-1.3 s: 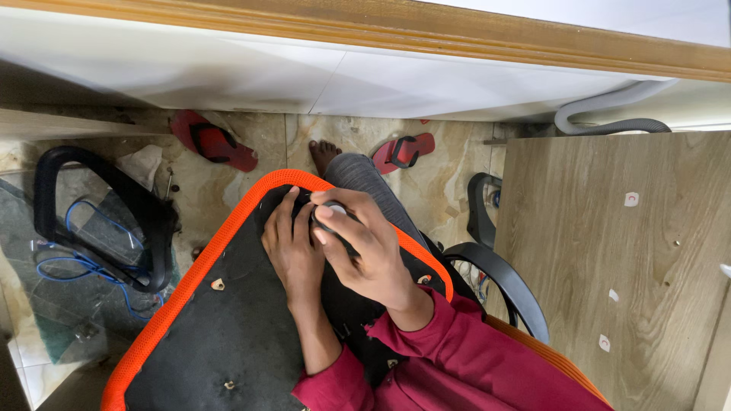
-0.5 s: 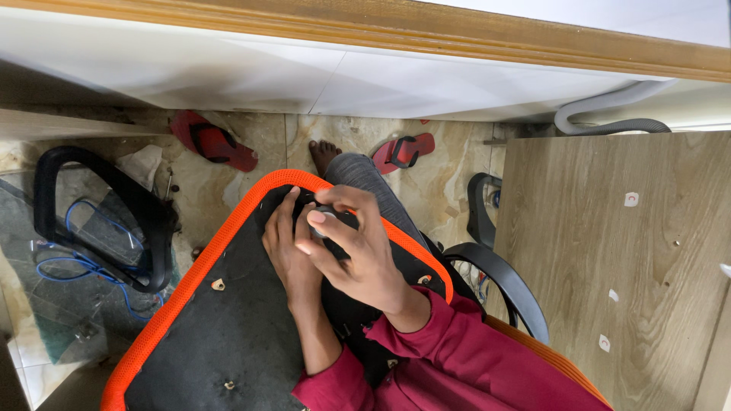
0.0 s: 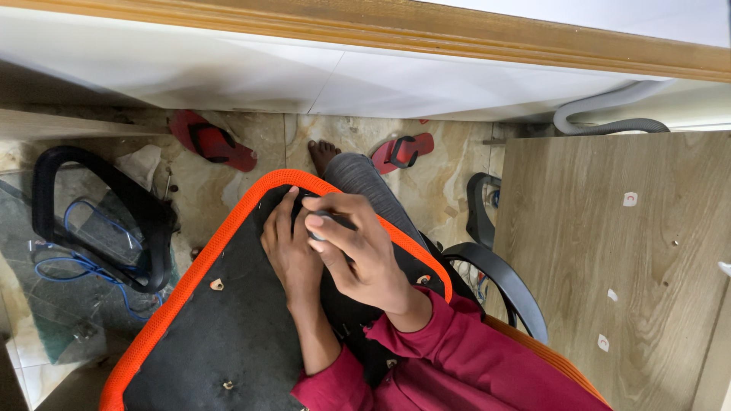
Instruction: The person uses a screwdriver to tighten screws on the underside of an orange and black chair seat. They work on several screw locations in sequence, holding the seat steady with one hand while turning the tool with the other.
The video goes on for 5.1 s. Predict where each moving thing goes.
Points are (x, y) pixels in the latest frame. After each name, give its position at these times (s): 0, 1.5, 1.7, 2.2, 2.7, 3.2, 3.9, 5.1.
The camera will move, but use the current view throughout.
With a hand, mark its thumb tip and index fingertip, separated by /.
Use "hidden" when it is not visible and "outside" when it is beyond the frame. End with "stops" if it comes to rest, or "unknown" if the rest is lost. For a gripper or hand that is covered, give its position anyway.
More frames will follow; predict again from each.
screwdriver with black and red handle: (319, 221) (311, 228) (332, 217) (381, 198) (367, 216) (342, 217) (321, 215) (305, 217)
orange and black chair seat: (274, 313) (273, 312) (275, 313) (291, 298) (295, 294) (287, 295) (272, 308) (266, 319)
left hand: (316, 218)/(307, 201) (318, 218)/(306, 204) (315, 222)/(311, 206) (344, 208)/(342, 193) (345, 210)/(344, 191) (341, 206)/(332, 189) (319, 216)/(307, 201) (305, 221)/(297, 206)
right hand: (312, 235)/(308, 213) (304, 246)/(300, 227) (344, 233)/(346, 212) (373, 208)/(401, 182) (365, 234)/(371, 223) (334, 231)/(342, 217) (313, 235)/(317, 216) (304, 239)/(308, 214)

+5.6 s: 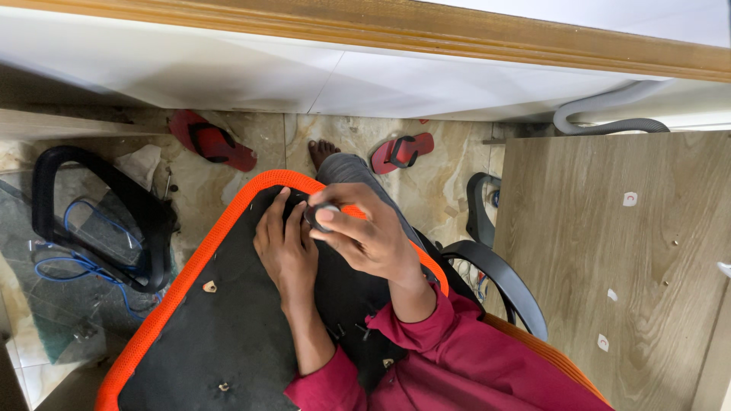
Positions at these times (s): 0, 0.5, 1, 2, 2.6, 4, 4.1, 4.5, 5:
screwdriver with black and red handle: (316, 213) (324, 211) (309, 214) (314, 207) (317, 209) (303, 216) stops
right hand: (309, 234)/(318, 206) (324, 232)/(332, 203) (300, 229)/(305, 204) (307, 221)/(312, 197) (319, 224)/(324, 194) (294, 234)/(298, 206) (301, 236)/(302, 216) (289, 234)/(282, 216) (293, 240)/(294, 212)

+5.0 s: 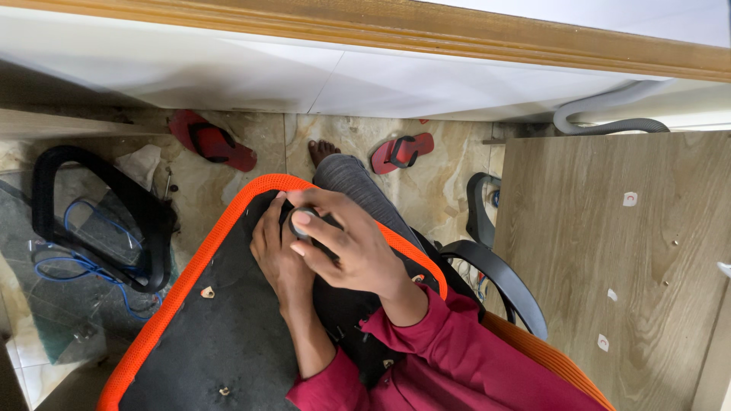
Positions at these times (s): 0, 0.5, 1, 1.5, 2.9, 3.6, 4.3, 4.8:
screwdriver with black and red handle: (300, 223) (295, 226) (299, 220) (300, 223) (284, 231) (291, 225) (287, 219) (300, 226)
left hand: (307, 222)/(296, 204) (309, 221)/(288, 202) (306, 220)/(295, 205) (306, 221)/(298, 205) (302, 223)/(281, 206) (305, 222)/(286, 206) (301, 218)/(282, 200) (306, 220)/(292, 210)
right hand: (294, 242)/(295, 214) (297, 239)/(282, 231) (301, 242)/(296, 217) (291, 238)/(289, 219) (284, 244)/(269, 234) (285, 239)/(275, 225) (287, 239)/(277, 223) (292, 242)/(290, 217)

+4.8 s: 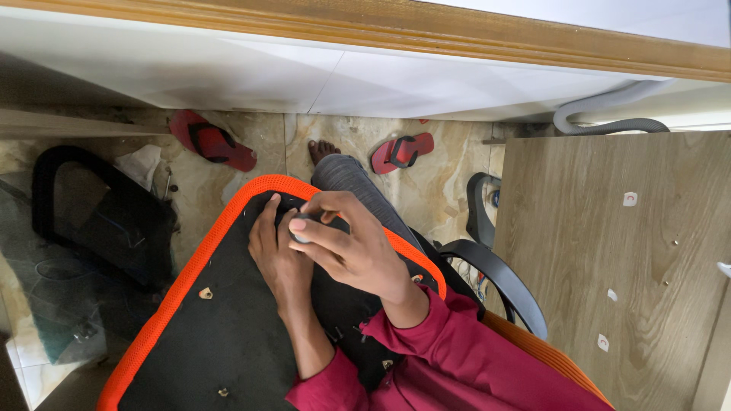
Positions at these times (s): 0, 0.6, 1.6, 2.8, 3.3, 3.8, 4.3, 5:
screwdriver with black and red handle: (300, 226) (289, 227) (291, 219) (306, 223) (315, 215) (297, 222) (297, 227) (300, 233)
right hand: (293, 242)/(291, 217) (283, 241)/(275, 225) (295, 235)/(278, 221) (293, 236)/(295, 221) (313, 224)/(315, 198) (294, 240)/(292, 223) stops

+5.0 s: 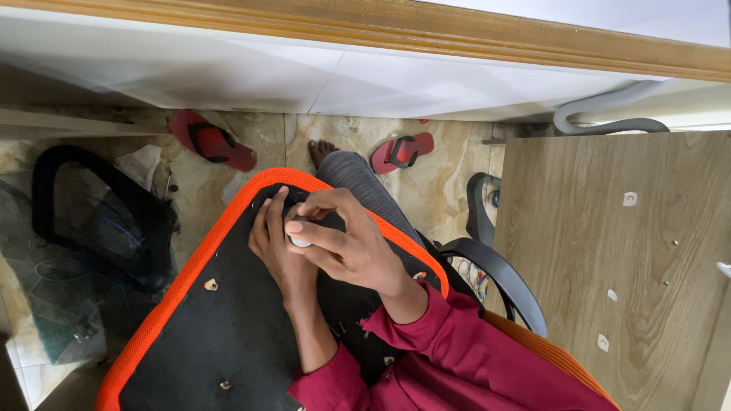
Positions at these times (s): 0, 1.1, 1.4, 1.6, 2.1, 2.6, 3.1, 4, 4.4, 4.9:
screwdriver with black and red handle: (299, 231) (310, 228) (312, 223) (312, 225) (307, 223) (299, 230) (292, 234) (309, 219) (291, 231) (295, 232)
left hand: (313, 215)/(300, 205) (311, 219)/(298, 205) (312, 216)/(297, 206) (315, 217)/(299, 207) (310, 216)/(295, 201) (303, 218)/(289, 201) (303, 220)/(287, 203) (314, 213)/(302, 198) (307, 213)/(287, 197) (311, 218)/(302, 207)
right hand: (292, 240)/(289, 220) (305, 246)/(292, 234) (306, 243)/(295, 224) (298, 245)/(296, 227) (304, 241)/(291, 222) (304, 249)/(282, 234) (285, 250)/(273, 231) (313, 234)/(307, 215) (289, 247)/(281, 227) (289, 242)/(278, 238)

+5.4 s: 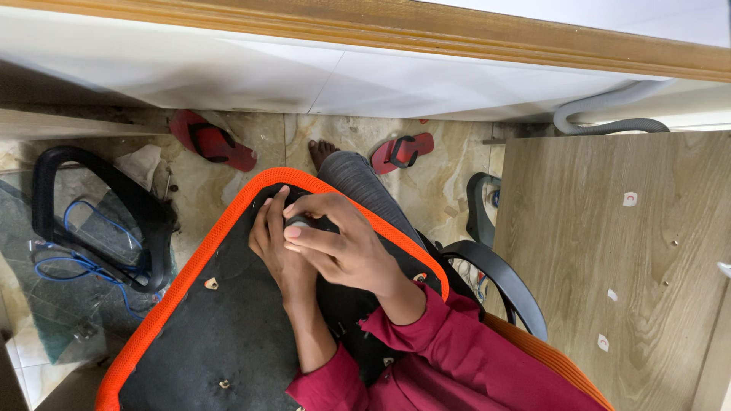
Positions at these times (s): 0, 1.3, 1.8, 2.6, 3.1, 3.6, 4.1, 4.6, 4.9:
screwdriver with black and red handle: (297, 225) (312, 224) (305, 226) (319, 215) stops
right hand: (290, 244)/(290, 227) (300, 240)/(301, 222) (290, 242)/(291, 228) (309, 234)/(311, 213) (298, 234)/(305, 210) (300, 244)/(307, 221) (313, 235)/(316, 211) (301, 235)/(306, 213) (301, 236)/(307, 218)

